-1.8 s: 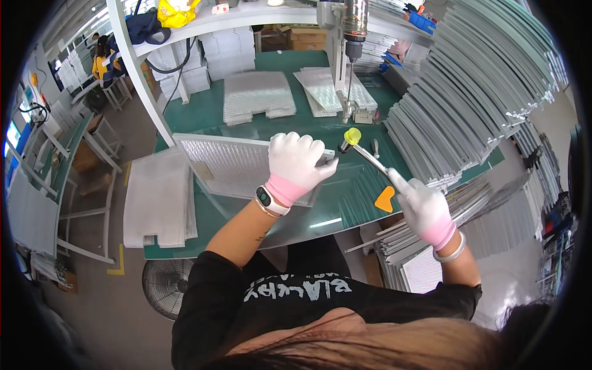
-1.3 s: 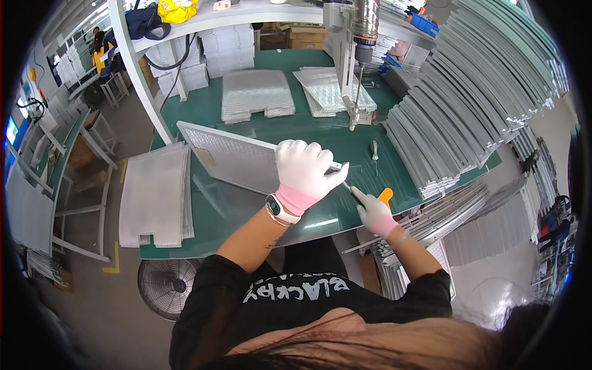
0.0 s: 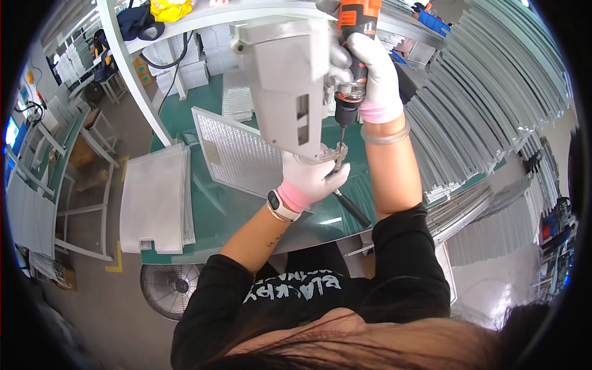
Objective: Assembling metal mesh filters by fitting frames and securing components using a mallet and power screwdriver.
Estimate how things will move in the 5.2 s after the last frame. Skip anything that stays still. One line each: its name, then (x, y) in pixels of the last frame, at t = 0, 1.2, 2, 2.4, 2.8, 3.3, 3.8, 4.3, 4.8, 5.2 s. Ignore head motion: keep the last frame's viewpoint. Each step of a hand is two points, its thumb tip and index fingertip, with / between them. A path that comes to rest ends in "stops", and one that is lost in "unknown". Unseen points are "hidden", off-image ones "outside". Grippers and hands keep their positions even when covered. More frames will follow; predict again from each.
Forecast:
framed metal mesh filter: (253, 159) (259, 230) (316, 263) (313, 266) (318, 264) (314, 260) (276, 232) (275, 228) (274, 229) (264, 235)
yellow-tipped mallet with black handle: (344, 201) (344, 201) (344, 201) (344, 201) (344, 201) (344, 201) (344, 201) (341, 173) (248, 190) (327, 162)
orange power screwdriver with gray screw feeder: (355, 51) (360, 55) (371, 127) (365, 136) (362, 165) (352, 145) (408, 4) outside stops
left hand: (344, 164)/(336, 159) (253, 297)/(253, 293) (305, 256)/(294, 255) (307, 260)/(301, 251) (314, 262)/(316, 247) (312, 254)/(313, 238) (248, 175)/(242, 160) (245, 290)/(246, 280) (256, 285)/(258, 278) (224, 284)/(229, 274)
right hand: (357, 36)/(333, 25) (382, 28)/(361, 28) (370, 133)/(346, 85) (358, 151)/(336, 102) (341, 191)/(327, 153) (355, 164)/(319, 126) (399, 68)/(421, 38) (347, 193)/(346, 173) (262, 206)/(251, 189) (343, 183)/(334, 170)

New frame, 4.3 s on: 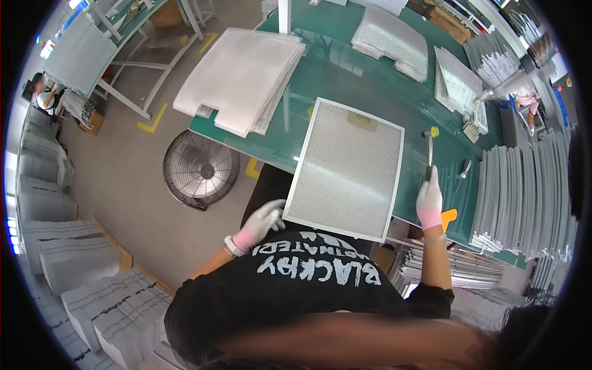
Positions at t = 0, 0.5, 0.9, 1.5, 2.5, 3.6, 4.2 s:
framed metal mesh filter: (346, 169) (344, 170) (341, 172) (458, 303) (477, 267) stops
yellow-tipped mallet with black handle: (431, 162) (342, 120) (421, 145) stops
fine notched mesh sheet: hidden hidden (239, 78) (246, 75) (356, 130) (348, 127) (345, 137)
open-weave notched mesh sheet: hidden hidden hidden hidden (422, 49) (403, 23) (396, 36)
left hand: (279, 211)/(283, 202) (289, 212)/(294, 206) (266, 194)/(274, 186) (246, 111)/(221, 91) (335, 188)/(336, 159) (358, 51)/(347, 25) (326, 163)/(319, 131)
right hand: (423, 183)/(432, 165) (349, 142)/(348, 120) (424, 171)/(425, 155) (432, 341)/(433, 338) (432, 273)/(443, 269) (435, 45)/(442, 41) (409, 66)/(422, 63)

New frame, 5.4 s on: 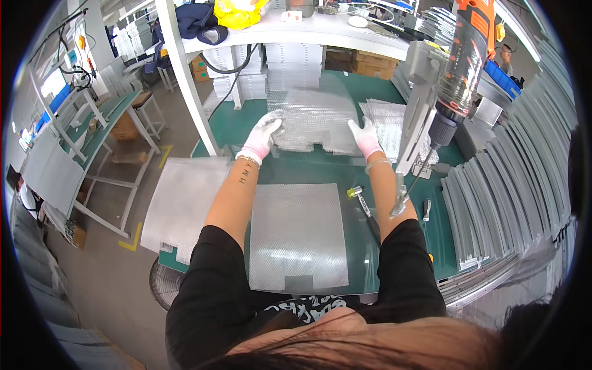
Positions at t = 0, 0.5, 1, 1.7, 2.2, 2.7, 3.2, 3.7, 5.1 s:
open-weave notched mesh sheet: (314, 116) (299, 164) (293, 239) (293, 237) (296, 231) stops
shiny corrugated notched mesh sheet: hidden (391, 133) (391, 133) (391, 133) (391, 133) (391, 95) (388, 127) (372, 131) (360, 189)
left hand: (276, 122)/(277, 115) (265, 196)/(249, 177) (265, 267)/(246, 247) (264, 264)/(244, 244) (267, 257)/(260, 236) (263, 255)/(254, 236) (298, 277)/(303, 264) (302, 277)/(308, 267) (357, 217)/(361, 203)
right hand: (348, 123)/(362, 113) (347, 192)/(359, 166) (336, 264)/(342, 246) (333, 262)/(341, 244) (374, 173)/(383, 168) (407, 141)/(409, 133) (395, 135)/(404, 132) (390, 147)/(402, 140) (362, 233)/(397, 209)

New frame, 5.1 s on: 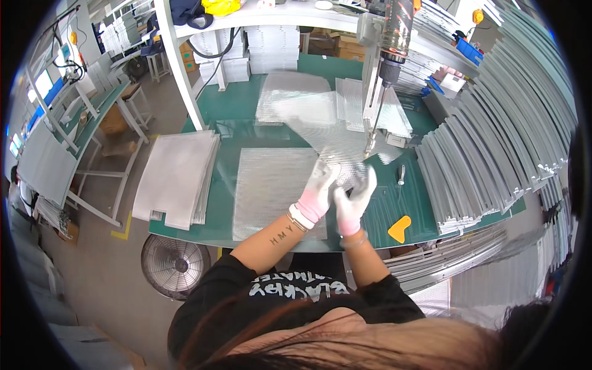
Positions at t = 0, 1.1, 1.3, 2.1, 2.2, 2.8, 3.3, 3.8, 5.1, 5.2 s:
shiny corrugated notched mesh sheet: (333, 146) (278, 190) (279, 191) (288, 194) (282, 199) (281, 204) (280, 209) stops
gray-beige plastic latch: hidden (385, 136) (385, 136) (406, 141) (393, 137) (375, 179) (345, 229) (288, 262) (284, 263) (292, 261)
small stack of gray-beige plastic latches: (389, 138) (389, 138) (389, 138) (406, 143) (393, 139) (374, 182) stops
left hand: (331, 172)/(335, 161) (257, 227)/(242, 203) (256, 227)/(242, 203) (260, 236)/(249, 209) (260, 241)/(248, 216) (261, 246)/(248, 220) (274, 278)/(281, 277) (272, 261)/(279, 257) (288, 252)/(295, 239) (296, 242)/(306, 219)
right hand: (337, 188)/(370, 166) (313, 227)/(327, 203) (312, 227)/(325, 205) (396, 144)/(414, 145) (391, 138)/(411, 139) (372, 191)/(382, 169) (354, 235)/(357, 218) (298, 261)/(289, 258) (289, 264)/(280, 269) (303, 260)/(291, 265)

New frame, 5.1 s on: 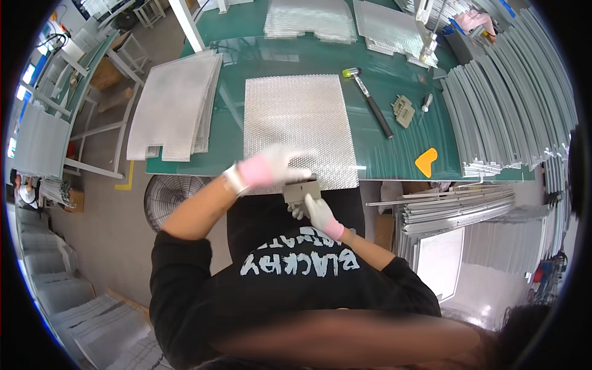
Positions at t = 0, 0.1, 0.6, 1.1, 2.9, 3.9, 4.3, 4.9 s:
shiny corrugated notched mesh sheet: (298, 131) (300, 131) (302, 150) (300, 147) (301, 114) (288, 85) (287, 86) (291, 94)
gray-beige plastic latch: (302, 192) (311, 191) (334, 198) (330, 195) (305, 154) (284, 123) (283, 124) (298, 135)
bendable aluminum frame strip: hidden hidden hidden hidden (359, 208) (348, 205) (355, 191) (364, 193)
left hand: (306, 180)/(314, 164) (314, 168)/(325, 141) (330, 185)/(338, 163) (325, 180)/(334, 163) (259, 209)/(246, 191) (329, 122)/(326, 115) (330, 127)/(331, 121) (245, 134)/(248, 121)
right hand: (305, 195)/(294, 200) (321, 189)/(307, 196) (344, 186)/(338, 182) (324, 188)/(317, 191) (381, 98)/(375, 100) (344, 159)/(344, 137) (342, 124)/(341, 109) (353, 134)/(346, 130)

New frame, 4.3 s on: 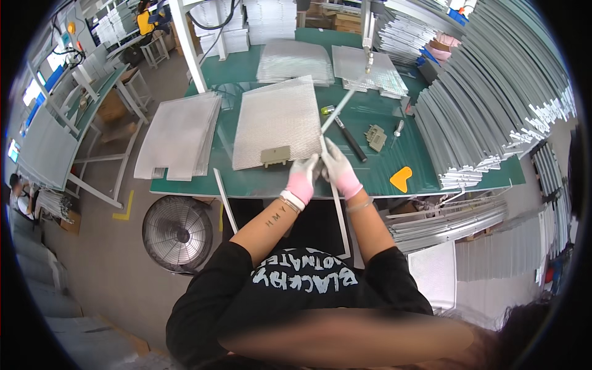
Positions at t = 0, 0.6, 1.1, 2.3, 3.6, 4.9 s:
shiny corrugated notched mesh sheet: (279, 123) (281, 129) (283, 110) (291, 94) (289, 138) (293, 231)
gray-beige plastic latch: (276, 155) (288, 163) (296, 166) (284, 155) (284, 172) (286, 177)
bendable aluminum frame strip: (339, 213) (347, 212) (355, 205) (355, 134) (361, 140) (358, 204)
left hand: (315, 157)/(316, 153) (243, 160)/(246, 151) (231, 179)/(226, 161) (238, 150)/(237, 131) (247, 173)/(253, 153) (274, 217)/(293, 195)
right hand: (324, 153)/(324, 142) (335, 161)/(329, 159) (356, 162)/(346, 144) (340, 142)/(342, 124) (325, 166)/(321, 145) (369, 241)/(366, 235)

